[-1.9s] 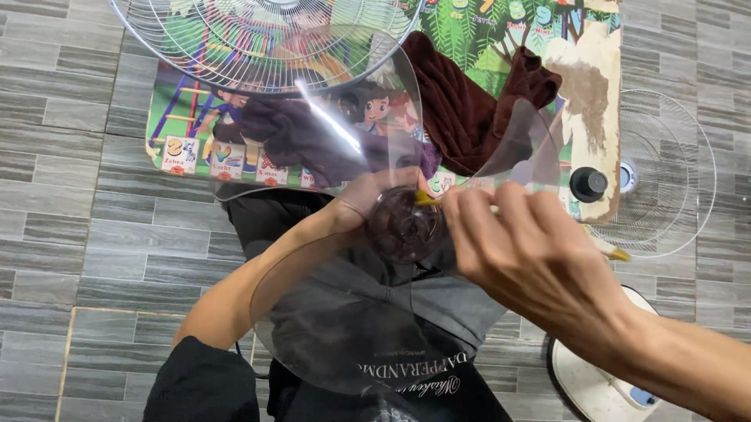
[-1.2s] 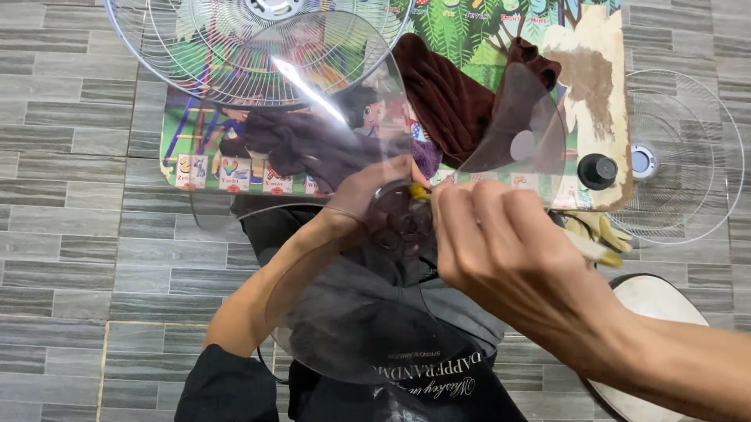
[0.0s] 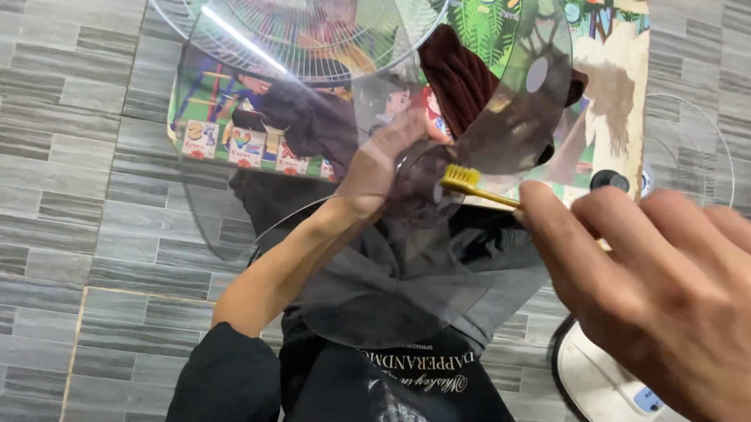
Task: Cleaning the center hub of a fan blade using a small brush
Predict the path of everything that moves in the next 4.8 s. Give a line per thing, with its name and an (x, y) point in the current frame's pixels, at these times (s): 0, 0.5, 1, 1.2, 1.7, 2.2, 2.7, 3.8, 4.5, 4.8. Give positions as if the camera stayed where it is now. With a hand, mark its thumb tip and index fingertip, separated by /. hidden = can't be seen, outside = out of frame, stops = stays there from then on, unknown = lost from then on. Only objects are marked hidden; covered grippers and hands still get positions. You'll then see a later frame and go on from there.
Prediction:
translucent gray fan blade: (422, 184) (446, 194) (447, 202) (443, 201) (402, 215) (408, 197) (380, 168) (372, 158) (411, 184) (406, 156)
yellow and white toothbrush: (587, 229) (562, 227) (576, 238) (559, 245) (550, 283) (437, 269) (430, 258) (518, 251) (502, 259) (560, 240)
left hand: (419, 121)/(442, 145) (436, 136)/(460, 155) (436, 141)/(460, 158) (428, 144)/(455, 156) (355, 150)/(401, 173) (334, 168)/(384, 166) (296, 126)/(345, 124) (321, 103)/(350, 102) (348, 133)/(396, 138) (359, 104)/(393, 101)
right hand: (576, 210)/(541, 178) (558, 194)/(538, 167) (554, 207)/(533, 195) (537, 229)/(522, 191) (558, 287)/(543, 268) (441, 269)/(441, 231) (415, 246)/(416, 221) (512, 242)/(500, 216) (481, 254)/(477, 227) (530, 240)/(527, 219)

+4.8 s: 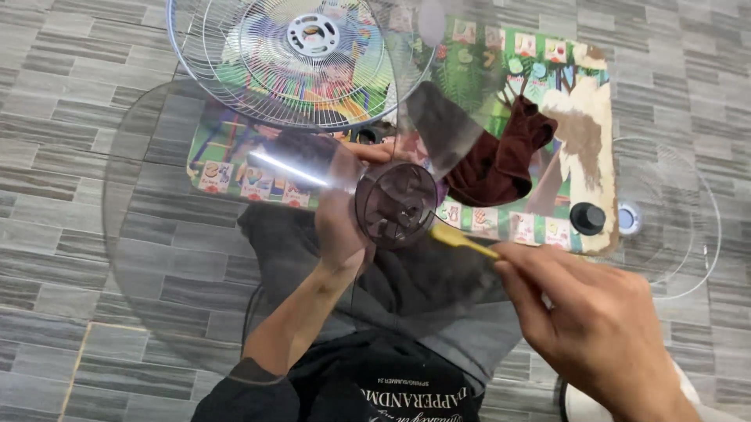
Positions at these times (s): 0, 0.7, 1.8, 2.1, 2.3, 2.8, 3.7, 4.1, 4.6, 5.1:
translucent gray fan blade: (395, 204) (404, 213) (400, 242) (397, 240) (396, 239) (370, 234) (359, 216) (368, 206) (399, 208) (413, 202)
yellow and white toothbrush: (528, 268) (498, 245) (515, 293) (500, 281) (488, 285) (462, 299) (463, 302) (506, 276) (494, 263) (507, 266)
left hand: (357, 166)/(383, 163) (380, 169)/(401, 170) (362, 192)/(392, 204) (359, 192)/(391, 203) (354, 198)/(384, 207) (305, 191)/(342, 198) (303, 166)/(336, 173) (331, 162)/(358, 159) (378, 156)/(399, 165) (406, 203)/(418, 158)
right hand: (504, 270)/(498, 252) (490, 236)/(476, 217) (510, 294)/(496, 271) (513, 280)/(475, 245) (489, 290)/(470, 251) (457, 288)/(442, 255) (456, 296)/(449, 265) (494, 272)/(474, 243) (479, 268)/(451, 232) (499, 252)/(462, 228)

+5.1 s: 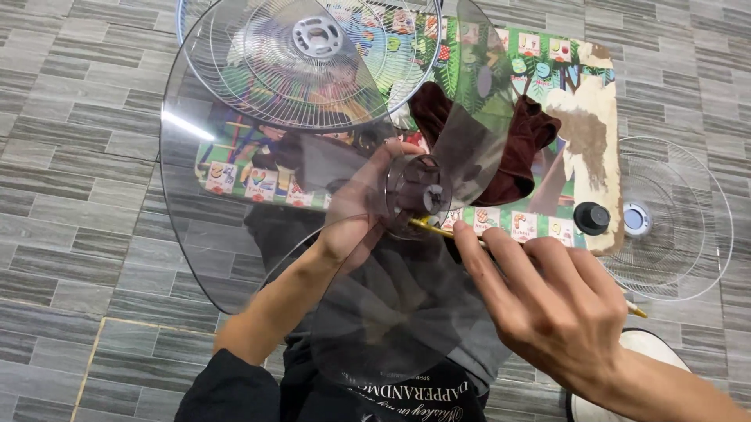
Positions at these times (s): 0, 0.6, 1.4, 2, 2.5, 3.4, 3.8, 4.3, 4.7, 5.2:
translucent gray fan blade: (417, 193) (397, 208) (370, 246) (391, 252) (367, 256) (361, 258) (359, 254) (328, 237) (348, 238) (348, 235)
yellow and white toothbrush: (510, 258) (496, 282) (512, 308) (499, 300) (486, 313) (486, 313) (445, 305) (465, 291) (433, 277) (447, 245)
left hand: (410, 194)/(422, 150) (364, 193)/(411, 160) (320, 230)/(394, 202) (345, 262)/(410, 212) (321, 257)/(375, 208) (315, 261)/(354, 214) (318, 255)/(354, 211) (290, 221)/(315, 187) (308, 236)/(336, 191) (310, 243)/(329, 193)
right hand: (503, 244)/(465, 219) (483, 283)/(474, 249) (498, 304)/(499, 274) (486, 296)/(473, 261) (469, 304)/(459, 278) (485, 316)/(464, 281) (439, 310)/(425, 262) (447, 280)/(450, 254) (427, 274)/(428, 243) (435, 243)/(433, 260)

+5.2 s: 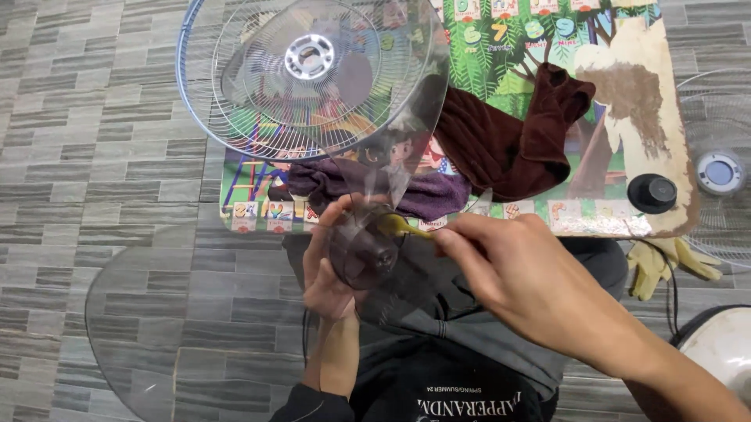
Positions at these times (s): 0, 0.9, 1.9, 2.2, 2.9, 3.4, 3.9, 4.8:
translucent gray fan blade: (364, 245) (382, 226) (390, 231) (384, 244) (393, 234) (399, 223) (389, 233) (389, 239)
yellow and white toothbrush: (464, 243) (489, 241) (496, 245) (498, 256) (506, 266) (485, 275) (468, 302) (447, 331)
left hand: (326, 260)/(338, 206) (343, 210)/(377, 176) (349, 212)/(386, 178) (338, 228)/(380, 189) (344, 210)/(394, 172) (348, 233)/(384, 163) (336, 244)/(373, 168) (334, 241)/(378, 181)
right hand: (448, 243)/(451, 260) (468, 228)/(449, 206) (489, 228)/(462, 200) (486, 267)/(485, 244) (500, 257)/(483, 231) (450, 241)/(476, 251) (474, 293)/(441, 262) (472, 316)/(426, 277)

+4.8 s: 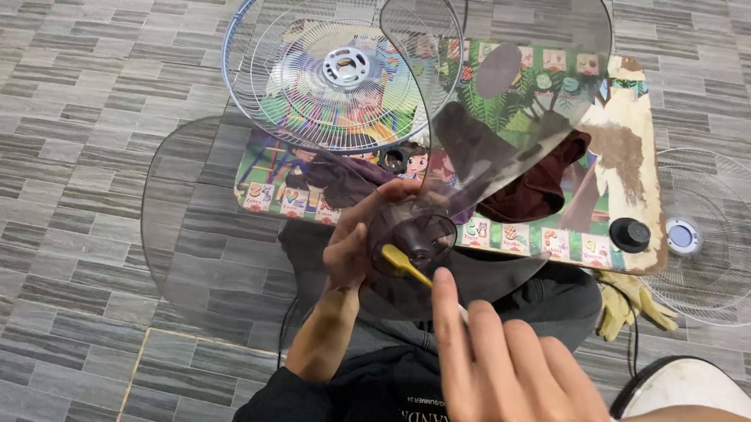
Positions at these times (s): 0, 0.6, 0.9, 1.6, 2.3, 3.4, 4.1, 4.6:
translucent gray fan blade: (412, 237) (386, 205) (387, 232) (401, 233) (367, 224) (376, 224) (438, 275) (446, 281)
yellow and white toothbrush: (465, 314) (487, 309) (490, 316) (482, 304) (460, 295) (487, 294) (515, 312) (512, 287)
left hand: (363, 229)/(409, 185) (341, 201)/(364, 150) (340, 212)/(375, 171) (355, 234)/(390, 187) (333, 215)/(348, 172) (347, 202)/(371, 171) (424, 251)/(461, 244) (444, 246)/(467, 251)
right hand: (487, 303)/(452, 264) (495, 302)/(466, 264) (506, 332)/(466, 285) (487, 329)/(454, 265) (467, 314)/(448, 258) (500, 313)/(469, 275) (484, 307)/(455, 277) (501, 281)/(461, 263)

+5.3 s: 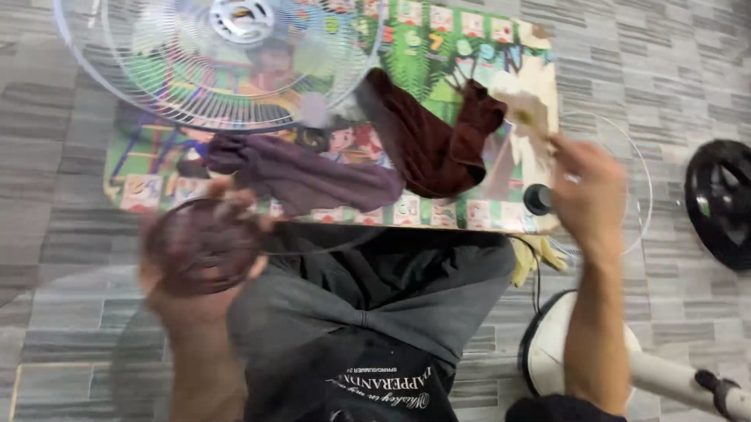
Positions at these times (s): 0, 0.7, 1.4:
translucent gray fan blade: (204, 245) (149, 248) (192, 193)
yellow and white toothbrush: (554, 145) (497, 120) hidden
purple cloth: (303, 173) (303, 173) (415, 175)
left hand: (154, 217)/(223, 183) (106, 259)/(130, 195) (135, 194)/(167, 166)
right hand: (563, 155)/(557, 132) (480, 136)/(483, 143) (501, 174)/(478, 152)

